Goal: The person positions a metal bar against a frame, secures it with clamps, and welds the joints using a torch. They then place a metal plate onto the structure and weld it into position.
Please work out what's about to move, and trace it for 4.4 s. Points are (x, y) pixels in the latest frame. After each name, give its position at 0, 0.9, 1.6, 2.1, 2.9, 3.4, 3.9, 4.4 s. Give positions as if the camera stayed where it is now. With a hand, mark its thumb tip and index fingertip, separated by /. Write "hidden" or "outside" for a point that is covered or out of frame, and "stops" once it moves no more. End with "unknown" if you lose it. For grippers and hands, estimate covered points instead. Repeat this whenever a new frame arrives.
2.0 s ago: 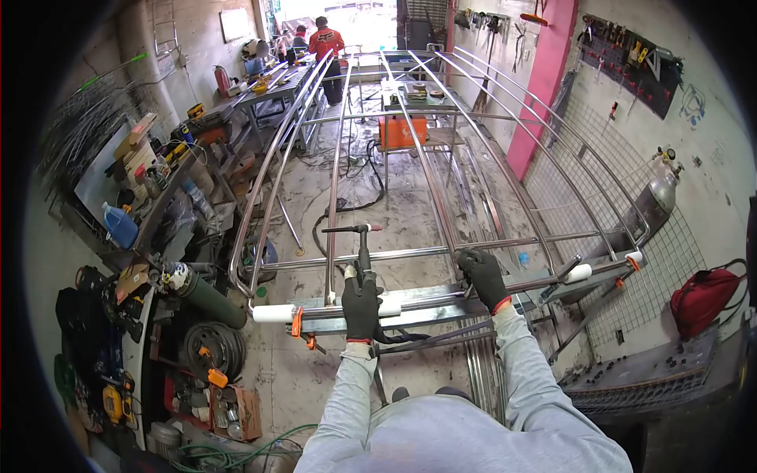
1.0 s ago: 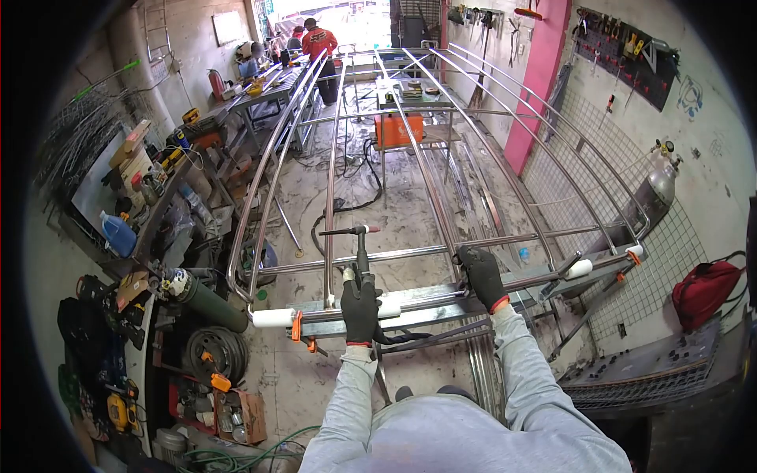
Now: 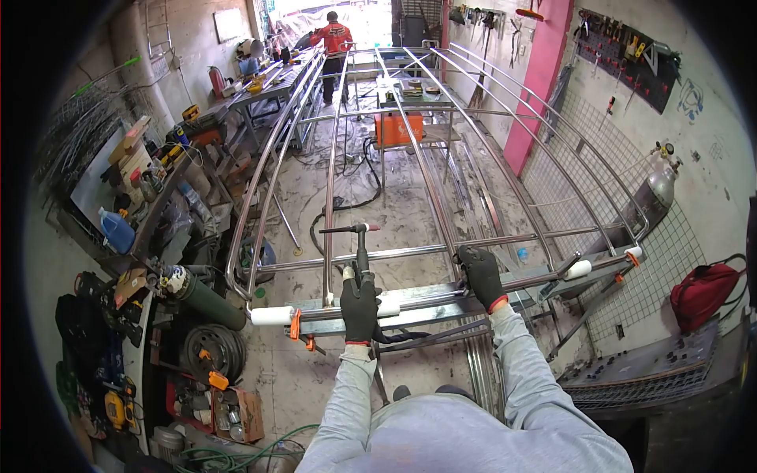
TIG welding torch: (362, 251) (363, 249) (367, 250) (406, 280) (430, 292) (434, 293) stops
left hand: (368, 279)/(368, 275) (368, 281)/(366, 274) (370, 283)/(370, 278) (391, 305)/(387, 286) (416, 311)/(412, 290) (419, 311)/(416, 291) (422, 316)/(416, 302) (424, 321)/(418, 300)
right hand: (462, 248)/(457, 258) (462, 248)/(456, 260) (461, 255)/(455, 259) (464, 258)/(453, 255) (466, 269)/(459, 255) (474, 269)/(469, 253) (466, 263)/(461, 248) (467, 262)/(456, 251)

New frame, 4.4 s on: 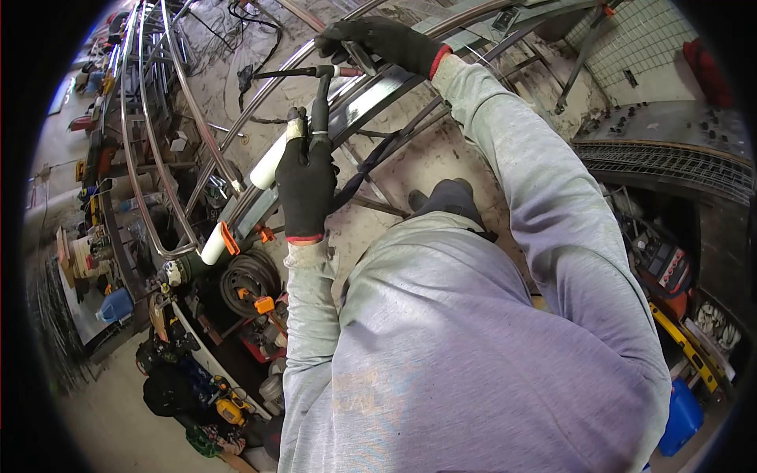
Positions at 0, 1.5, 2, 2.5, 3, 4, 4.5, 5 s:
TIG welding torch: (321, 103) (320, 102) (317, 102) (322, 104) (325, 106) (331, 109) (251, 100) (234, 194)
left hand: (321, 144)/(306, 122) (323, 144)/(313, 123) (315, 137)/(296, 113) (323, 141)/(309, 122) (330, 142)/(318, 129) (346, 146)/(328, 135) (266, 121)/(260, 110) (247, 230)/(250, 214)
right hand: (336, 36)/(314, 34) (331, 52)/(320, 52) (333, 51)/(321, 55) (327, 54)/(325, 57) (328, 62)/(326, 59) (336, 53)/(324, 51) (335, 56)/(326, 54) (334, 53)/(321, 56)

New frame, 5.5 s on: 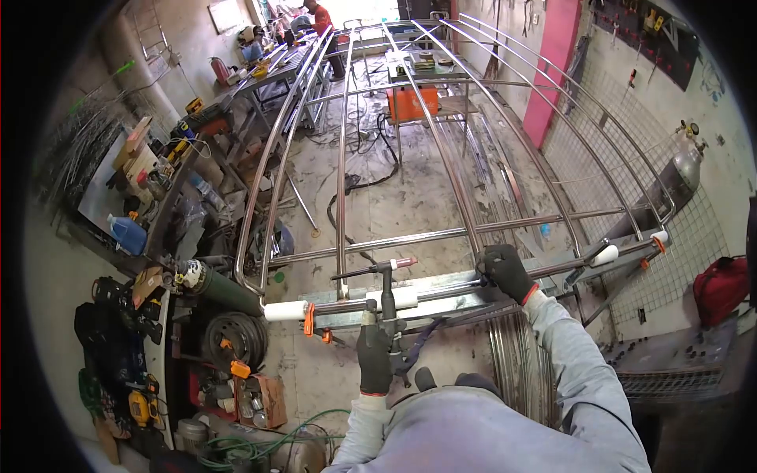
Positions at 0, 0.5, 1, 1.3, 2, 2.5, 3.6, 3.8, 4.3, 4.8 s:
TIG welding torch: (388, 296) (436, 307) (558, 354) (584, 360) (582, 358) (589, 363) (547, 348) (532, 356) (512, 346) (486, 316)
metal combination square: (546, 272) (546, 272) (546, 272) (546, 272) (561, 286) (608, 293) (565, 324) (533, 336) (391, 273) (456, 253)
left hand: (385, 322)/(374, 305) (433, 337)/(417, 305) (541, 368)/(547, 349) (591, 292)/(588, 285) (591, 284)/(583, 280) (627, 324)/(634, 314) (525, 345)/(519, 322) (494, 338)/(498, 288) (431, 312)/(418, 315) (457, 286)/(450, 280)
right hand: (479, 265)/(481, 270) (516, 313)/(526, 294) (602, 336)/(593, 339) (630, 337)/(619, 334) (621, 332)/(613, 325) (618, 344)/(610, 335) (556, 342)/(558, 328) (517, 371)/(526, 346) (523, 327)/(512, 316) (489, 296)/(484, 298)

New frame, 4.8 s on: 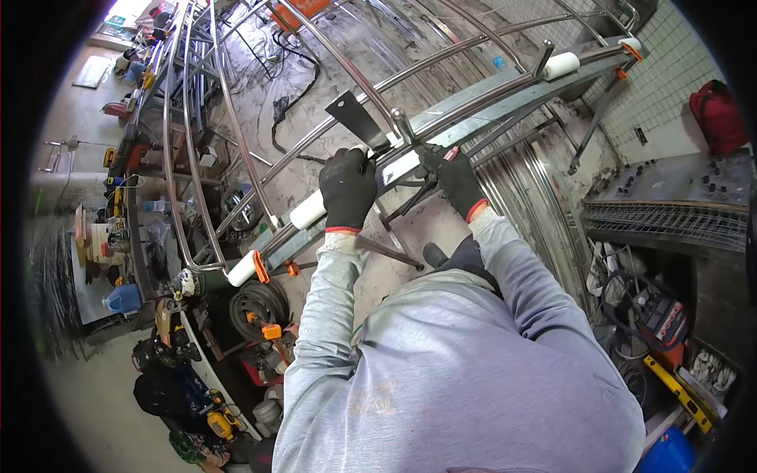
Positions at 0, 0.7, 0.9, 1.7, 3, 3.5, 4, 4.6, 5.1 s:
TIG welding torch: (433, 177) (433, 178) (433, 177) (434, 178) (441, 179) (522, 232) (576, 202) (604, 174) (607, 163)
metal combination square: (361, 124) (364, 114) (364, 112) (370, 114) (351, 137) (402, 216) (500, 89) (519, 45) (515, 44)
left hand: (372, 161)/(363, 158) (379, 156)/(370, 157) (379, 156)/(371, 155) (377, 157)/(373, 155) (369, 162)/(362, 163) (433, 255)/(427, 254) (514, 137)/(498, 143) (516, 79)/(506, 82) (513, 82)/(507, 82)
right hand: (424, 154)/(422, 157) (423, 153)/(423, 164) (423, 152)/(425, 165) (422, 151)/(421, 160) (448, 145)/(425, 149) (553, 195)/(528, 185) (608, 172)/(584, 160) (614, 139)/(599, 133) (612, 129)/(597, 125)

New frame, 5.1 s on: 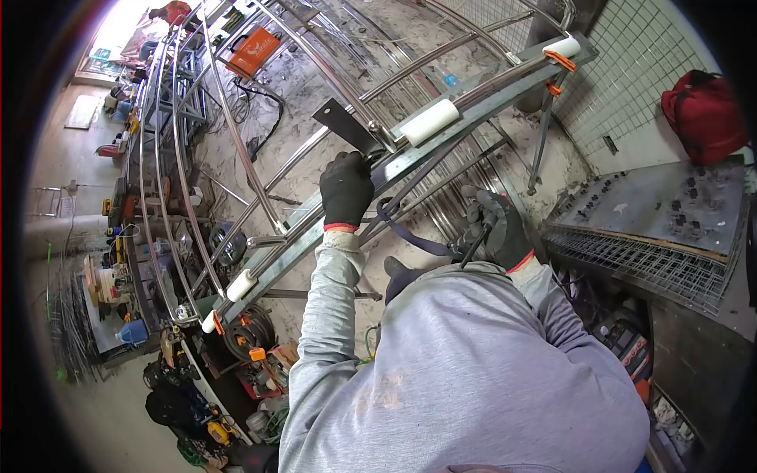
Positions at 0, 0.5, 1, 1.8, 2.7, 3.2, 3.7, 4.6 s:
TIG welding torch: (475, 239) (472, 239) (475, 239) (447, 242) (397, 254) (350, 225) (347, 182) (348, 177)
metal combination square: (351, 130) (353, 132) (242, 287) (271, 279) (283, 282) stops
left hand: (365, 166)/(360, 167) (364, 167)/(361, 167) (277, 280)/(281, 273) (289, 290)/(292, 284) (320, 297)/(316, 287) (366, 252)/(362, 237) (350, 215)/(334, 195) (348, 209)/(339, 196)
right hand: (486, 195)/(470, 191) (478, 197)/(463, 196) (495, 186)/(478, 191) (440, 208)/(428, 198) (380, 250)/(389, 251) (363, 189)/(350, 207) (343, 135)/(329, 126) (351, 126)/(344, 138)

